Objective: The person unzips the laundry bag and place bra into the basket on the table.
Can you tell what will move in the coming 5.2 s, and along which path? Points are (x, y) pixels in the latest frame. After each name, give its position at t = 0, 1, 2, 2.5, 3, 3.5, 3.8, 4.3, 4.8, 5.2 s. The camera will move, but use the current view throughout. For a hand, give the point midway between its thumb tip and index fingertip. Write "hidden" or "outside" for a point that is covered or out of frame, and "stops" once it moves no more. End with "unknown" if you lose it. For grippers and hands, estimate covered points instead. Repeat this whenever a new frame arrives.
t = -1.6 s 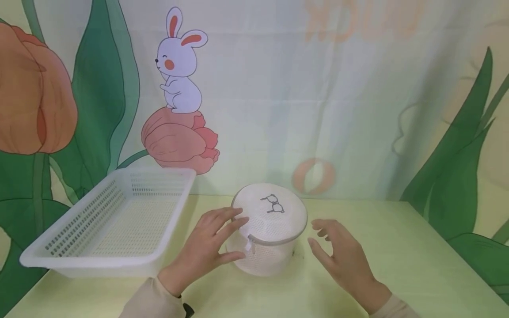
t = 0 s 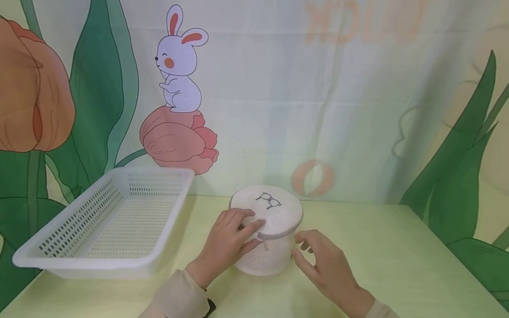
right hand: (293, 240) (275, 240) (273, 244) (273, 245) (274, 244) (277, 243) (277, 241) stops

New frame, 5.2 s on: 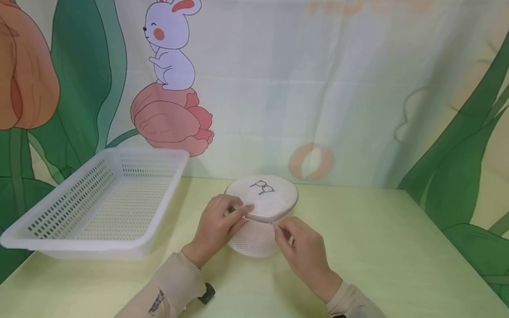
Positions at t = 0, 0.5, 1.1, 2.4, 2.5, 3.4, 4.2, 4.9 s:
left hand: (252, 208) (251, 207) (246, 206) (239, 202) (239, 202) (238, 199) (260, 210) (266, 217)

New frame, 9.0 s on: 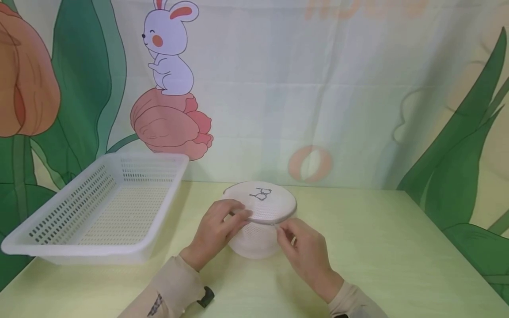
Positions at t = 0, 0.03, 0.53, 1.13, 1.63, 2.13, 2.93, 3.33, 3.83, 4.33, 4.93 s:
left hand: (251, 214) (251, 214) (248, 213) (244, 211) (242, 210) (241, 208) (251, 212) (259, 216) (266, 218) (266, 221) (261, 222)

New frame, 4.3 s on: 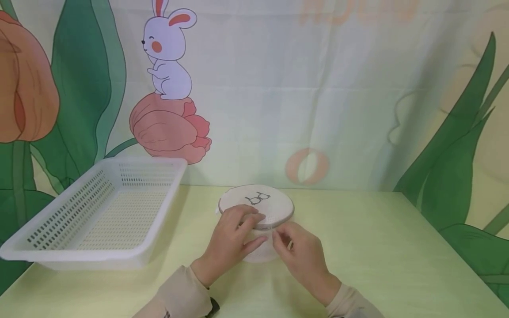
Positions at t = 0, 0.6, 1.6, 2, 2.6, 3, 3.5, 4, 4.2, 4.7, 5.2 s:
left hand: (265, 222) (260, 223) (260, 223) (258, 222) (256, 223) (255, 221) (254, 221) (251, 218) stops

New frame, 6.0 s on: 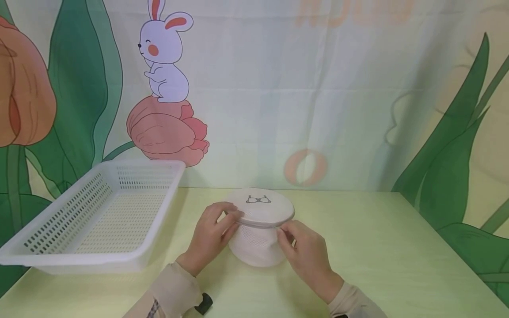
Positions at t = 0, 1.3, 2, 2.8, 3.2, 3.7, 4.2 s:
left hand: (242, 214) (240, 212) (254, 218) (264, 224) (262, 225) stops
right hand: (279, 227) (280, 227) (279, 227) (278, 229) (275, 232) (273, 234) (272, 235)

